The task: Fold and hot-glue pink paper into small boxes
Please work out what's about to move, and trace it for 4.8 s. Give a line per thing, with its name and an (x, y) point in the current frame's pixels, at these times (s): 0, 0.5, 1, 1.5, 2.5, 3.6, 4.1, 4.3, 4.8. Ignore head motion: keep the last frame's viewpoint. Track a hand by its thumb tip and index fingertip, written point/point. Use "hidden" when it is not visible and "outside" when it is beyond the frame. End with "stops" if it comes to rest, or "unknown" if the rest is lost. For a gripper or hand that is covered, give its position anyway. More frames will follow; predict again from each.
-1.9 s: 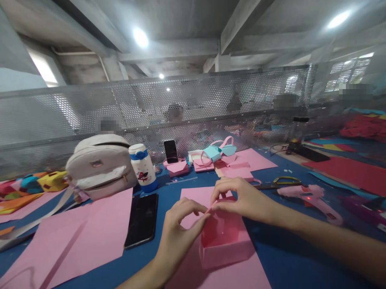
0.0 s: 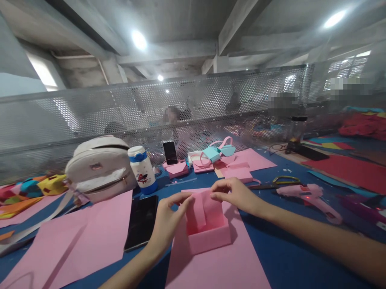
folded pink paper box: (207, 223) (214, 237) (211, 235) (228, 253) (213, 224) (206, 250) (205, 239) (206, 239) (207, 245)
pink hot glue gun: (309, 196) (309, 196) (309, 196) (309, 196) (309, 196) (309, 196) (309, 196) (309, 196) (292, 190)
left hand: (193, 196)/(196, 199) (196, 199)/(195, 211) (196, 195)/(193, 202) (211, 211)/(195, 229) (199, 199)/(187, 216) (207, 214)/(204, 220) (202, 212)/(204, 204) (205, 211)/(207, 205) (207, 216)/(212, 212)
right hand: (210, 196)/(211, 198) (208, 200)/(214, 204) (209, 197)/(214, 198) (205, 207)/(215, 211) (208, 192)/(220, 196) (208, 211)/(212, 215) unknown

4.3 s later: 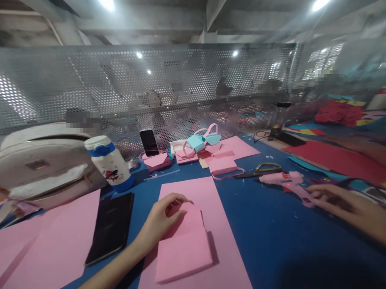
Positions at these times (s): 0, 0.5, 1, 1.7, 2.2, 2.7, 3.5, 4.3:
folded pink paper box: (184, 242) (184, 250) (186, 246) (189, 228) stops
pink hot glue gun: (288, 183) (275, 180) (227, 175) (210, 187) (208, 190) (208, 191) (208, 192) (211, 193)
left hand: (184, 210)/(187, 203) (187, 215)/(192, 210) (188, 212)/(195, 210) (188, 211)/(190, 215) stops
right hand: (312, 201)/(308, 195) (280, 192)/(276, 187) (221, 174)/(230, 186) (211, 190)/(221, 201) (211, 195)/(223, 203) unknown

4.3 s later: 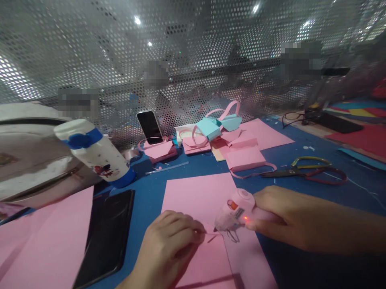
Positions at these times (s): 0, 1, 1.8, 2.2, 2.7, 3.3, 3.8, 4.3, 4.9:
folded pink paper box: (205, 266) (205, 267) (205, 270) (205, 271) (205, 270) (201, 275) outside outside outside
pink hot glue gun: (239, 210) (248, 206) (241, 195) (240, 197) (239, 191) (245, 180) (310, 187) (346, 215) (346, 215)
left hand: (202, 233)/(206, 243) (200, 235)/(204, 243) (193, 234)/(201, 242) (193, 237)/(201, 245) (191, 235)/(199, 243) (190, 234)/(198, 241) (191, 236)/(199, 242) (184, 231)/(191, 233) (188, 275)/(194, 286)
right hand: (249, 219)/(261, 230) (251, 209)/(270, 218) (242, 202)/(261, 219) (240, 204)/(257, 221) (240, 200)/(257, 216) (246, 194)/(253, 202) (314, 201)/(314, 206) outside/(372, 210) outside/(232, 260)

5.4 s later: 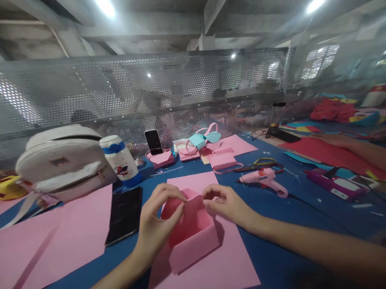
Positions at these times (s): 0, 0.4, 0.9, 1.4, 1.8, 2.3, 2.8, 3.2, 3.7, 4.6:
folded pink paper box: (192, 231) (192, 231) (191, 231) (195, 226) (195, 224) (195, 224) stops
left hand: (182, 200)/(185, 203) (187, 198)/(183, 191) (188, 196)/(185, 200) (191, 210)/(197, 215) (191, 213)/(197, 216) (189, 211)/(195, 214) (188, 211)/(195, 215) (192, 214)/(197, 216) (193, 214)/(198, 217) (195, 216)/(202, 219)
right hand: (203, 203)/(203, 201) (204, 205)/(206, 205) (203, 207)/(206, 207) (208, 202)/(211, 203) (210, 204)/(212, 208) (210, 205)/(214, 209) (209, 205)/(212, 210) (210, 208)/(212, 211) (210, 210)/(212, 212) (210, 211)/(212, 214)

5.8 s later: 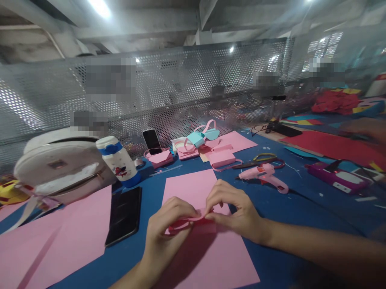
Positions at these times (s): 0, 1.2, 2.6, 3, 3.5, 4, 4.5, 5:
folded pink paper box: (194, 222) (193, 223) (192, 223) (191, 219) (186, 215) (185, 215) stops
left hand: (196, 217)/(200, 220) (197, 217)/(201, 221) (196, 216)/(201, 220) (188, 209)/(194, 212) (181, 200)/(185, 203) (182, 199)/(186, 203) (181, 198)/(184, 202) (179, 196)/(182, 200)
right hand: (205, 219)/(206, 217) (203, 223)/(205, 220) (209, 211)/(215, 218) (210, 194)/(214, 201) (213, 178)/(216, 185) (212, 178)/(216, 188) (207, 185)/(213, 193) (204, 195)/(210, 199)

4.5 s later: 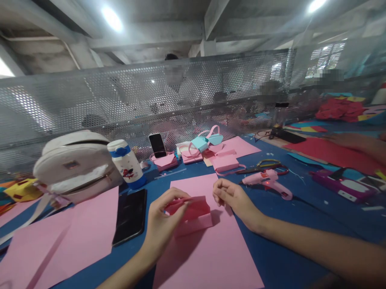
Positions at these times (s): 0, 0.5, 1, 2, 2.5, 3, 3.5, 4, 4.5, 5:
folded pink paper box: (191, 215) (190, 214) (189, 213) (187, 205) (189, 206) (186, 203) (176, 187) (180, 186) (186, 190) (187, 191)
pink hot glue gun: (267, 180) (267, 180) (267, 180) (267, 180) (267, 180) (267, 180) (261, 179) (218, 184) (218, 203) (216, 199)
left hand: (187, 199)/(190, 203) (185, 198)/(189, 202) (183, 198)/(187, 201) (183, 195)/(185, 192) (180, 199)/(181, 197) (174, 201)/(177, 200) (170, 188)/(177, 176) (175, 195)/(182, 179) (178, 203)/(185, 181) (177, 205)/(187, 182)
right hand: (212, 188)/(217, 196) (210, 197)/(215, 202) (210, 193)/(215, 202) (214, 190)/(222, 205) (317, 279)/(324, 276) (288, 186)/(298, 195) (268, 184)/(262, 185) (222, 200)/(220, 196) (222, 215)/(220, 214) (220, 208)/(227, 209)

